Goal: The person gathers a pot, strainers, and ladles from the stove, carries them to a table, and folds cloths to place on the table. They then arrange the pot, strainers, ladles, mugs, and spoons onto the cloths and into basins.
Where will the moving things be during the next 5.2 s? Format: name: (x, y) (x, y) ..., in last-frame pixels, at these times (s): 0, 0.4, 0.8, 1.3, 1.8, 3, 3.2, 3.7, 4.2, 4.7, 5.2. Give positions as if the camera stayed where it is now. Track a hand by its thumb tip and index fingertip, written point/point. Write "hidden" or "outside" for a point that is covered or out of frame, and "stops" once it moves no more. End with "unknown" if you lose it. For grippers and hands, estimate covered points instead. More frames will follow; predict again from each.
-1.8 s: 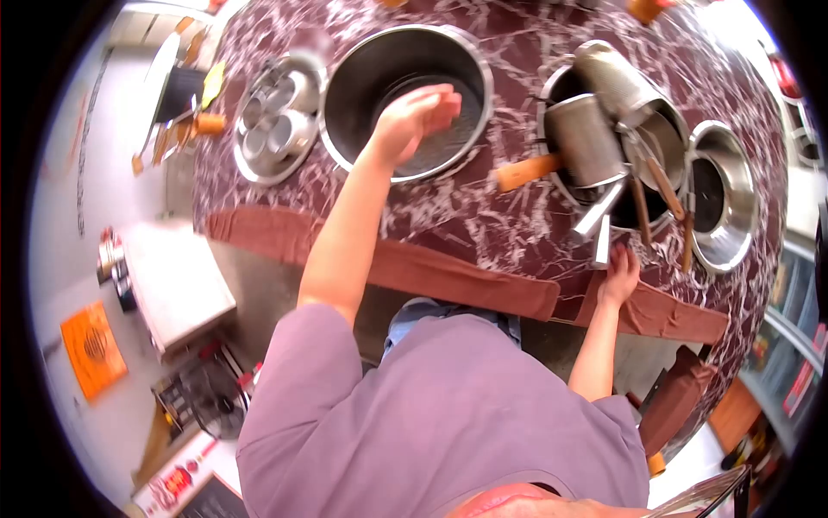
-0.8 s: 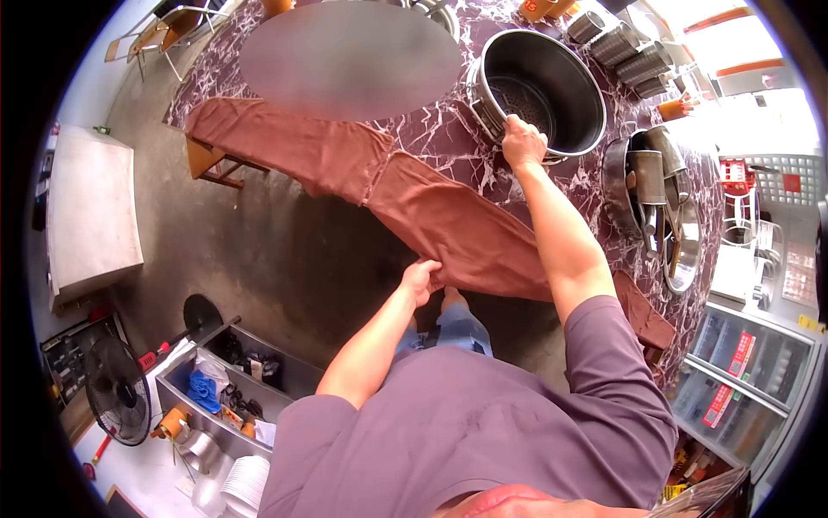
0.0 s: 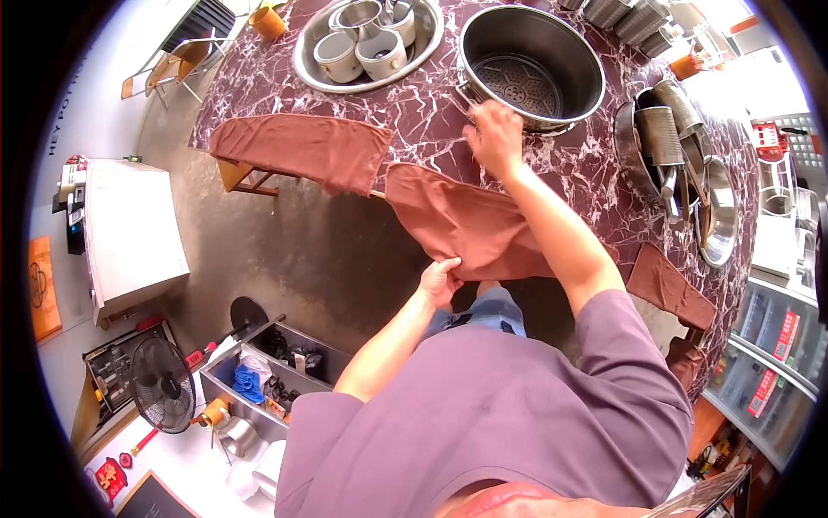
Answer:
brown cloth: (468, 227) (493, 233) (512, 170) (573, 109) (529, 211) (576, 80) (575, 112) (503, 213) (513, 187) (488, 162) (488, 162)
large dark steel pot: (530, 69) (530, 69) (530, 69) (530, 69) (530, 69) (530, 69) (530, 69) (530, 69) (530, 69) (530, 69) (497, 24)
left hand: (458, 259)/(459, 251) (434, 223)/(430, 215) (458, 65)/(457, 52) outside (420, 205)/(427, 200) outside (486, 30)/(488, 27) (440, 192)/(441, 190) (483, 151)/(479, 129) (496, 162)/(490, 133) (484, 81)/(457, 71)
right hand: (469, 136)/(473, 122) (523, 168)/(526, 161) (630, 130)/(626, 119) (689, 69)/(686, 64) (631, 268)/(631, 264) (706, 93)/(699, 81) (709, 165)/(702, 154) (576, 246)/(573, 244) (551, 181)/(565, 169) (516, 168)/(529, 150) (562, 123)/(565, 126)

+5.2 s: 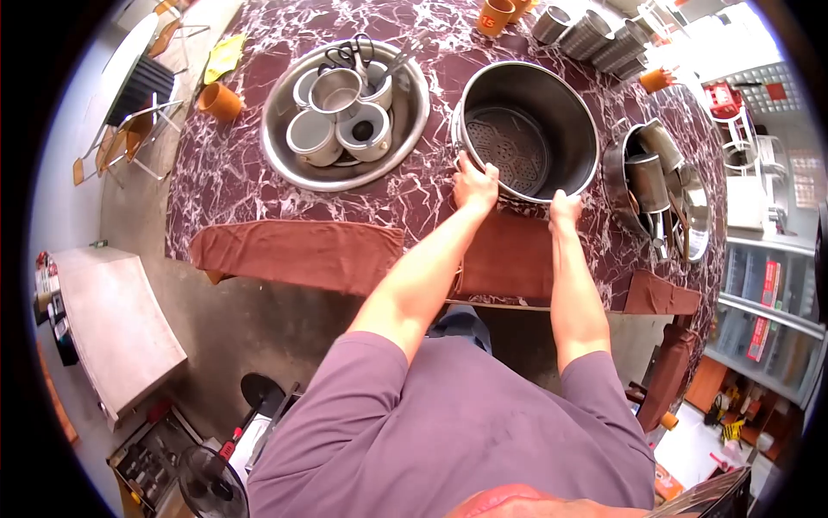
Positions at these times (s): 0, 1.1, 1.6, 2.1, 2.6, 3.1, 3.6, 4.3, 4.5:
brown cloth: (300, 253) (300, 253) (266, 254) (267, 263) (274, 228) (285, 183) (236, 192) (318, 266) (325, 267)
left hand: (491, 168)/(458, 154) (478, 179)/(449, 165) (270, 289)/(278, 283) (232, 300)/(236, 295) (179, 194)/(183, 192) (205, 103)/(214, 89) (147, 186)/(152, 174) (262, 249)/(264, 246) (275, 236)/(274, 230)
right hand: (562, 191)/(563, 190) (555, 197)/(546, 200) (264, 240)/(263, 230) (248, 218)/(243, 212) (345, 207)/(336, 160) (385, 104)/(387, 84) (371, 180)/(368, 165) (377, 255)/(378, 252) (371, 237)/(377, 232)

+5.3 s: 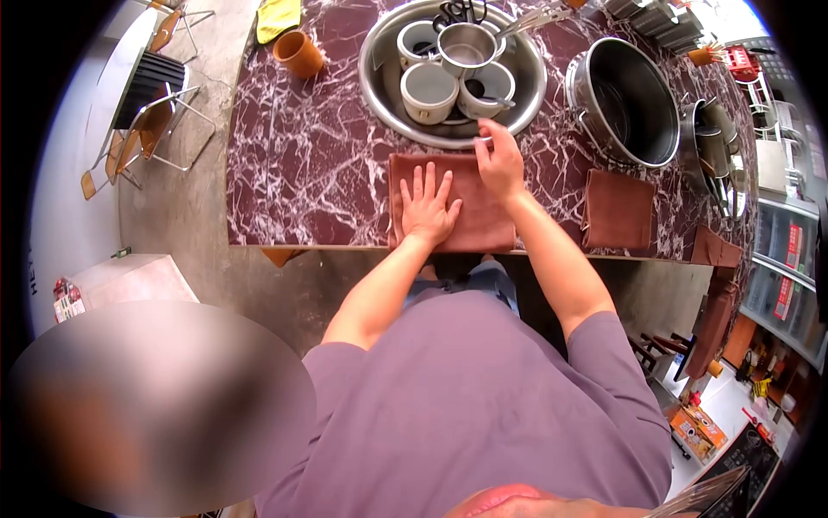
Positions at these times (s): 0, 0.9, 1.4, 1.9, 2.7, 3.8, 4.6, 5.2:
brown cloth: (714, 249) (714, 249) (714, 249) (714, 249) (675, 228) (718, 279) (728, 257) (757, 234)
small steel cup: (467, 47) (698, 95) (679, 105) (680, 117) stops
left hand: (458, 204)/(449, 174) (456, 204)/(448, 170) (464, 202)/(450, 167) (500, 190)/(474, 175) (664, 281)/(657, 276) (742, 269)/(740, 269) (752, 257)/(752, 249) (783, 243)/(782, 237)
right hand: (478, 141)/(483, 121) (703, 107)/(702, 109) (686, 118)/(684, 119) (728, 132)/(727, 127) (694, 231)/(694, 221) (705, 270)/(694, 268) (759, 257)/(760, 248) (786, 243)/(786, 237)

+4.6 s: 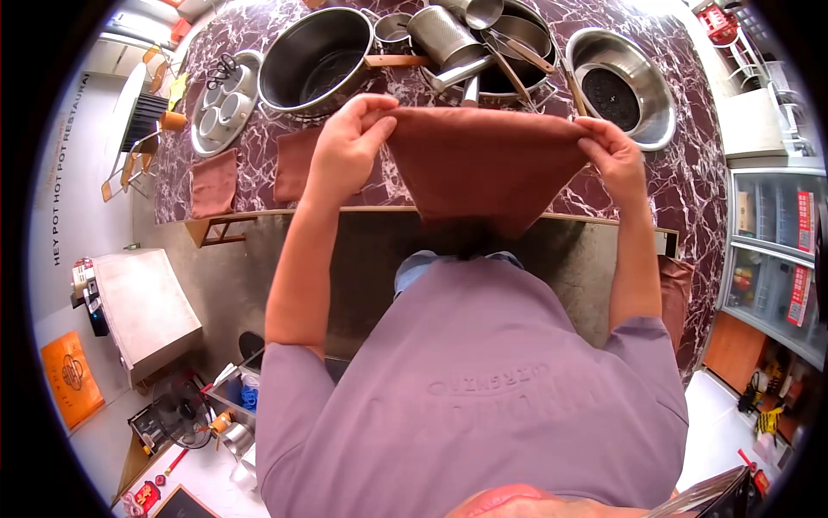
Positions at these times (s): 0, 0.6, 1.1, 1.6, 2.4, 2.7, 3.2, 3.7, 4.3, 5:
brown cloth: (481, 166) (515, 82) (508, 188) (501, 182) (492, 156) stops
brown cloth: (675, 295) (675, 295) (675, 295) (675, 295) (675, 295) (675, 295) (684, 321) (700, 326) (727, 194) (749, 191)
left hand: (389, 116)/(393, 103) (416, 20)/(421, 14) (452, 203)/(452, 200) (446, 148)/(442, 147) (445, 112)/(441, 105) (500, 167)/(497, 140) (634, 293)/(632, 289) (648, 306)/(649, 303) (723, 134)/(721, 120) (700, 171)/(704, 168)
right hand: (582, 139)/(578, 119) (646, 69)/(645, 58) (590, 204)/(588, 199) (546, 138)/(547, 136) (548, 126)/(555, 121) (595, 251)/(599, 246) (683, 327)/(686, 328) (698, 323)/(699, 322) (764, 192)/(764, 182) (752, 202)/(754, 198)

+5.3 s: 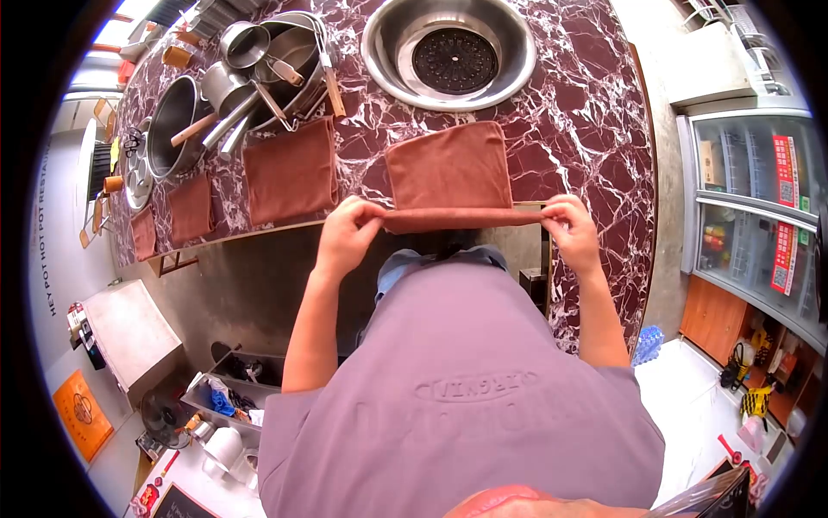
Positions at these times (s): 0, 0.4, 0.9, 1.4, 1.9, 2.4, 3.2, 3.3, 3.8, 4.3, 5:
brown cloth: (453, 179) (451, 166) (460, 154) stops
pair of cylindrical noodle strainers: (235, 66) (235, 66) (235, 66) (235, 66) (232, 66) (249, 58) (180, 73) (150, 121) (348, 503) (442, 497) hidden
flat mesh skimmer with wooden handle: (322, 52) (322, 52) (322, 52) (322, 52) (284, 9) (252, 17) hidden hidden hidden hidden (263, 13)
left hand: (380, 219)/(381, 214) (391, 134)/(383, 120) (458, 162)/(447, 135) (330, 150)/(331, 151) (264, 115)/(251, 111) (276, 90)/(278, 95) (221, 113)/(214, 111) (198, 165)/(191, 161) (358, 463)/(362, 461) (446, 472)/(447, 471) (294, 362)/(292, 364)
right hand: (546, 217)/(547, 212) (510, 122)/(514, 112) (469, 169)/(472, 138) (382, 103)/(392, 92) (313, 74)/(325, 65) (276, 86)/(285, 78) (249, 100)/(252, 98) (258, 100)/(260, 101) (273, 123)/(263, 104) (231, 181)/(229, 165) (298, 74)/(300, 79)

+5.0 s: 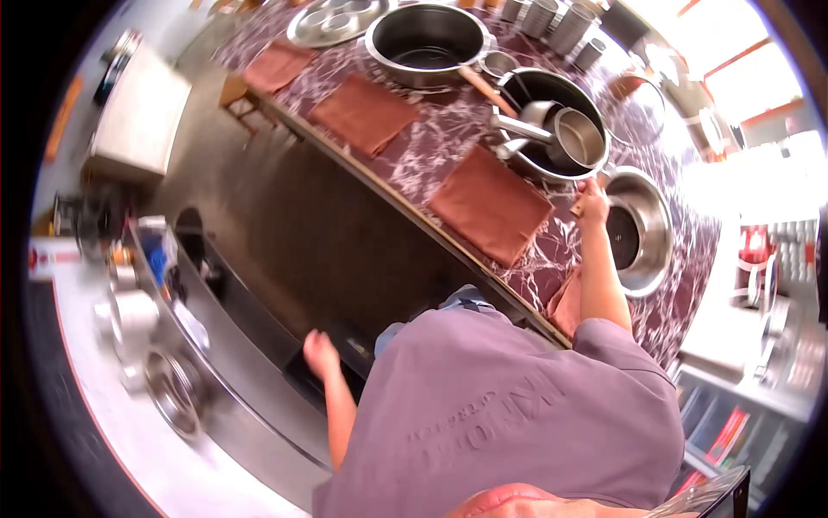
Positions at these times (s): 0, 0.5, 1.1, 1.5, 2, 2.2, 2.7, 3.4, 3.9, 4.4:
flat mesh skimmer with wooden handle: (627, 119) (614, 125) (589, 107) (580, 128) (603, 126) (629, 142) (516, 32) (143, 365) (168, 383) hidden
basket strainer with long wooden handle: (495, 97) (511, 104) (485, 89) (480, 89) (535, 87) (556, 70) (272, 79) (163, 408) (180, 405) hidden
pair of steel ladle pans: (554, 136) (554, 136) (554, 136) (552, 125) (533, 140) (530, 137) (530, 137) hidden hidden hidden
left hand: (323, 341)/(315, 339) (513, 94)/(518, 78) (510, 101)/(511, 99) (516, 96)/(512, 95) (521, 77)/(516, 76) (532, 53)/(528, 52) (246, 168)/(246, 167) (191, 433)/(195, 431) (191, 432)/(198, 432) unknown
right hand: (591, 175)/(586, 177) (558, 195)/(560, 197) (518, 140)/(523, 149) (513, 116)/(524, 132) (524, 156)/(537, 157) (550, 186)/(560, 187) (464, 173)/(461, 161) (168, 376)/(175, 379) (190, 337)/(201, 343) unknown

